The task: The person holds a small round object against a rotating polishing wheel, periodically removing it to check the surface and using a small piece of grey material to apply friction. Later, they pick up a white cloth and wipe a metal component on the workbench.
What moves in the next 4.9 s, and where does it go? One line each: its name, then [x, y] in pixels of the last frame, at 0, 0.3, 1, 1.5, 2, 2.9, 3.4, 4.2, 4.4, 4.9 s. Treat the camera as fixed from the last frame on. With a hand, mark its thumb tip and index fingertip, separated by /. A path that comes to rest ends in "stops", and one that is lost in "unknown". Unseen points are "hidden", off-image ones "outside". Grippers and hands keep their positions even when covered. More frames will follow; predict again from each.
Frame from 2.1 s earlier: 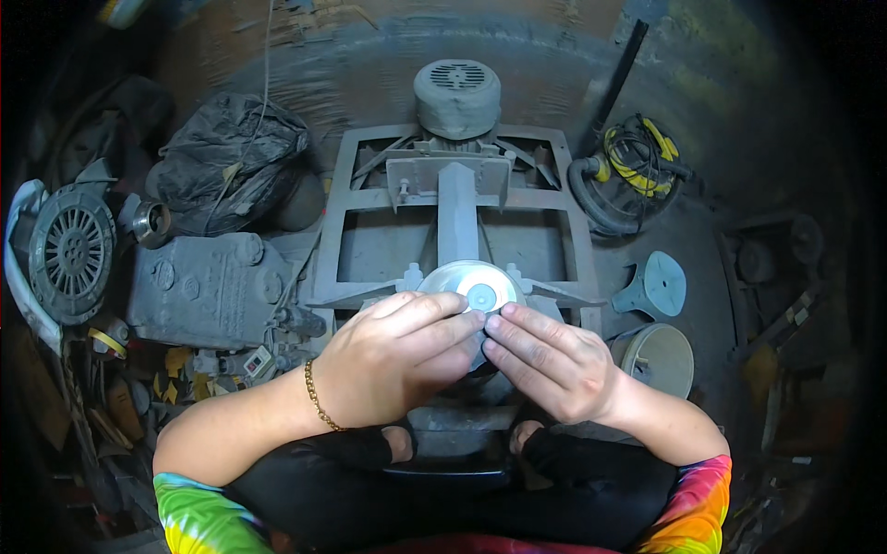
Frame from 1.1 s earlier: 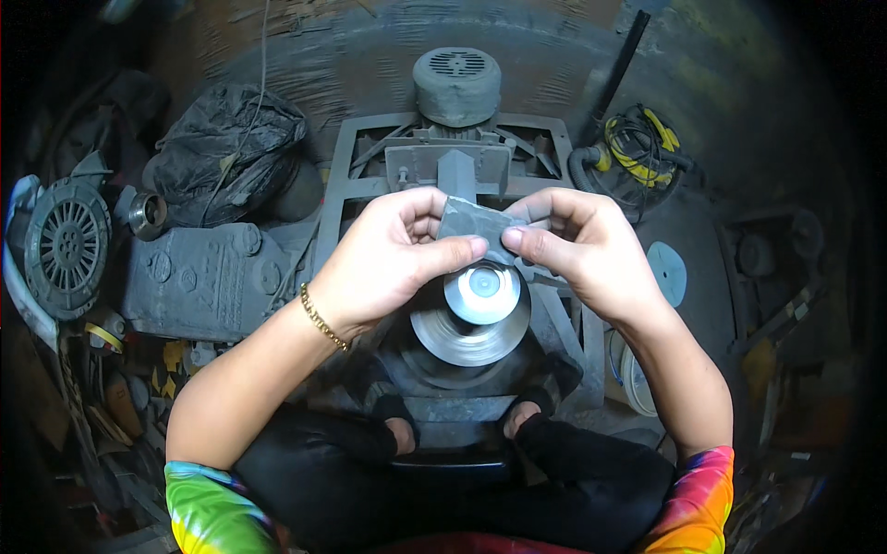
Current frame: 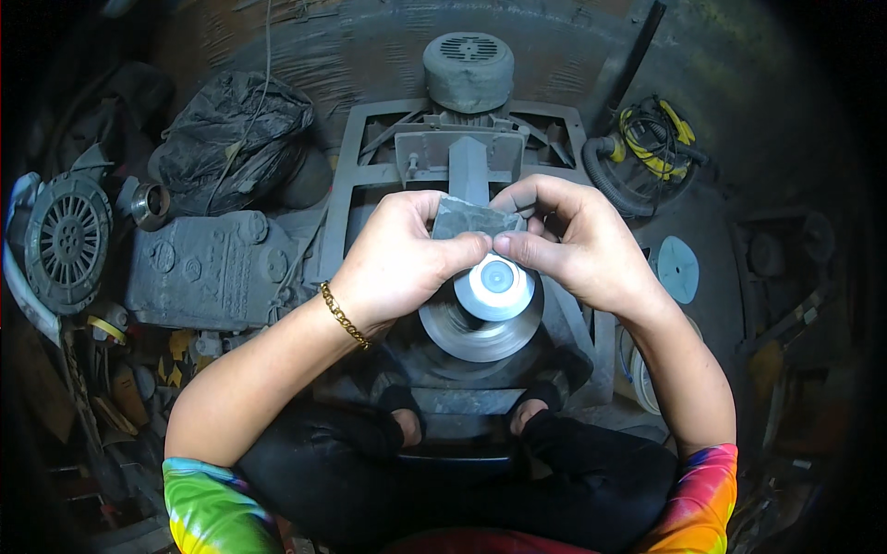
small grey sandpaper piece: [477, 224] [475, 224] [480, 221] [483, 222] [487, 216] [473, 218] [477, 217] [491, 205] [489, 222] [479, 224]

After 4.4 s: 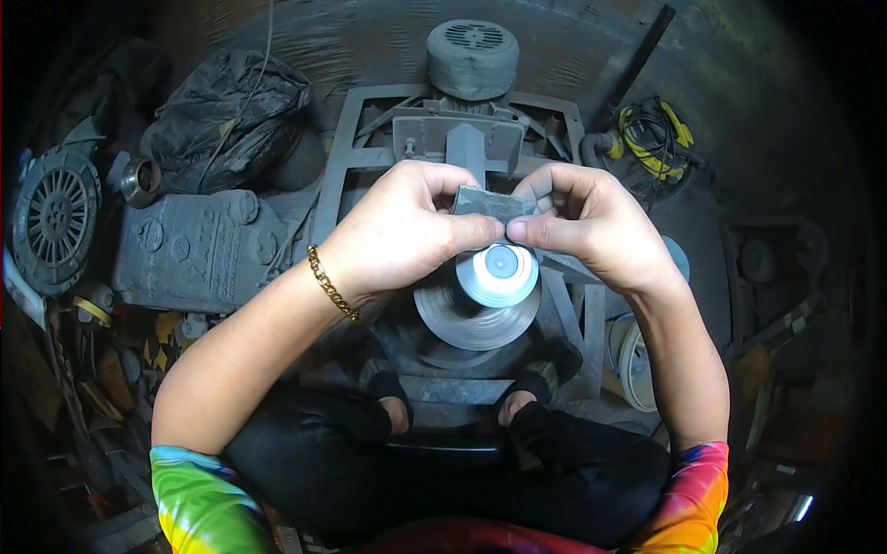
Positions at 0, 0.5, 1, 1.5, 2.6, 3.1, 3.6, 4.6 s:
left hand: [500, 230]/[496, 226] [486, 234]/[477, 230] [482, 231]/[475, 232] [484, 231]/[476, 230] [481, 233]/[476, 230] [482, 235]/[475, 233] [486, 234]/[479, 231] [502, 239]/[494, 231]
right hand: [515, 229]/[510, 214] [502, 233]/[499, 205] [503, 229]/[503, 204] [504, 224]/[501, 197] [503, 227]/[506, 201] [505, 230]/[507, 205] [508, 230]/[511, 207] [520, 236]/[522, 215]

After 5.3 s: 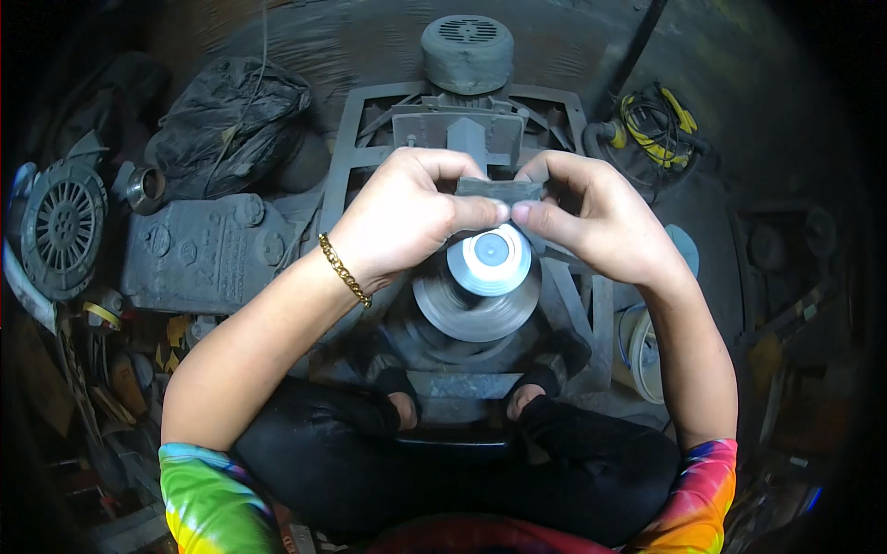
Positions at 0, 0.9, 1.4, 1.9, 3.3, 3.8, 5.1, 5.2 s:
small grey sandpaper piece: [499, 193] [489, 196] [498, 199] [505, 200] [501, 199] [517, 176] [507, 221] [506, 221]
left hand: [504, 217]/[495, 211] [485, 222]/[467, 215] [496, 225]/[475, 219] [501, 223]/[480, 217] [494, 223]/[471, 211] [508, 188]/[496, 185] [482, 228]/[501, 216] [482, 227]/[500, 216]
right hand: [523, 218]/[522, 201] [503, 219]/[506, 213] [509, 223]/[512, 212] [515, 223]/[519, 214] [508, 224]/[521, 216] [526, 195]/[516, 171] [536, 264]/[515, 218] [536, 264]/[515, 218]

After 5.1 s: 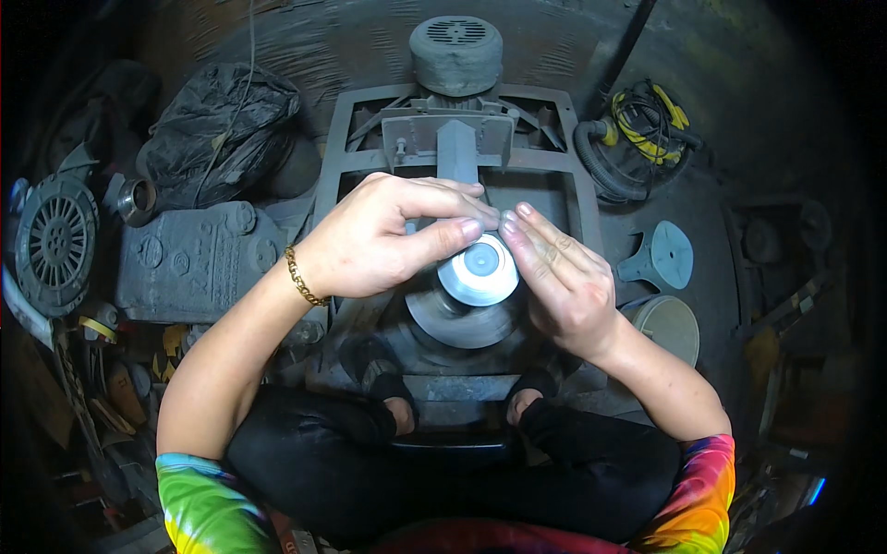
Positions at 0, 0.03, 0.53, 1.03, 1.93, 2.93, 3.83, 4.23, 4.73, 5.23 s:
small grey sandpaper piece: [496, 227] [496, 227] [496, 226] [497, 227] [495, 230] [490, 222] [485, 219] stops
left hand: [471, 236]/[490, 222] [471, 235]/[489, 222] [469, 231]/[487, 216] [472, 238]/[488, 223] [468, 239]/[485, 224] [468, 225]/[486, 213] [461, 220]/[479, 213] [458, 218]/[474, 210] [450, 213]/[468, 214] [449, 209]/[463, 212]
right hand: [527, 269]/[504, 224] [526, 269]/[504, 224] [532, 263]/[505, 221] [534, 265]/[507, 224] [525, 269]/[503, 233] [531, 264]/[503, 221] [523, 258]/[502, 217] [517, 253]/[500, 215] stops

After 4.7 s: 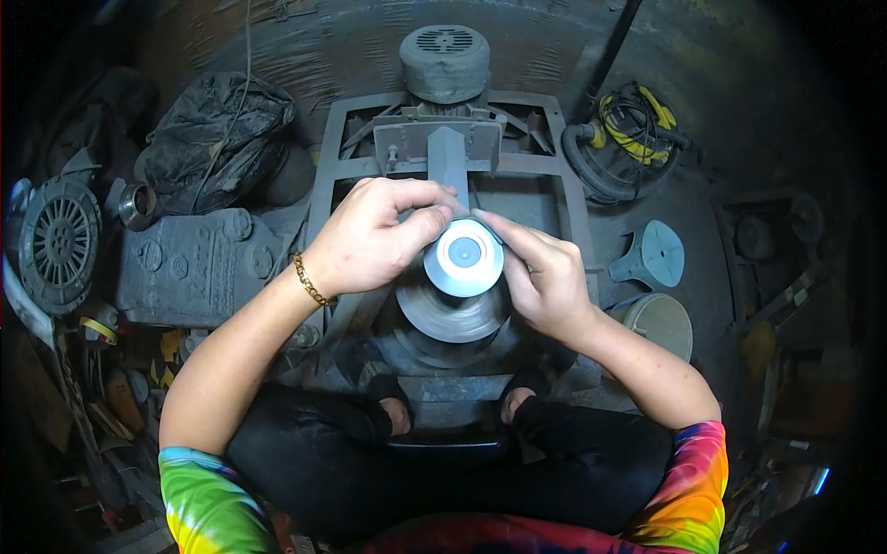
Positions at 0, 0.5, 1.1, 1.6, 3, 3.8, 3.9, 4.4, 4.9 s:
small grey sandpaper piece: [468, 215] [465, 214] [463, 216] [481, 187] [480, 224] stops
left hand: [437, 213]/[454, 214] [435, 209]/[450, 212] [439, 217]/[455, 221] [458, 193]/[453, 175] [465, 218]/[468, 218] [461, 226]/[469, 222] stops
right hand: [502, 248]/[482, 215] [501, 245]/[478, 213] [503, 244]/[482, 212] [514, 189]/[496, 130] [519, 265]/[492, 228] [514, 267]/[486, 224] stops

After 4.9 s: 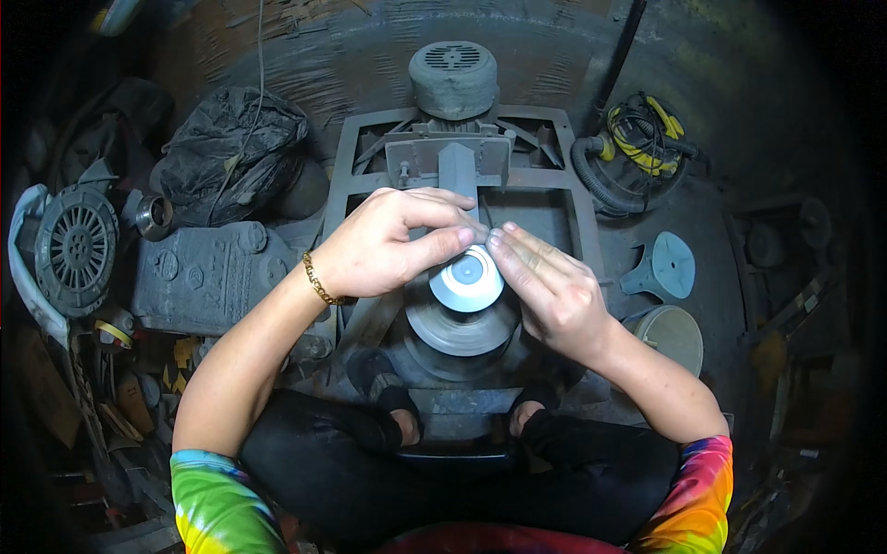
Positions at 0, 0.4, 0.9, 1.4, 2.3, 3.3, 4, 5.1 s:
small grey sandpaper piece: [484, 238] [488, 246] [489, 242] [482, 238] [494, 248] [483, 242] [472, 234] [497, 186]
left hand: [466, 243]/[474, 238] [473, 247]/[480, 244] [473, 242]/[483, 238] [463, 236]/[473, 235] [467, 238]/[468, 239] [462, 243]/[471, 237] [453, 226]/[458, 230] [477, 196]/[474, 188]
right hand: [519, 280]/[494, 237] [521, 287]/[499, 246] [521, 287]/[499, 242] [517, 278]/[492, 237] [515, 267]/[494, 235] [519, 280]/[494, 237] [507, 265]/[488, 233] [504, 188]/[490, 162]

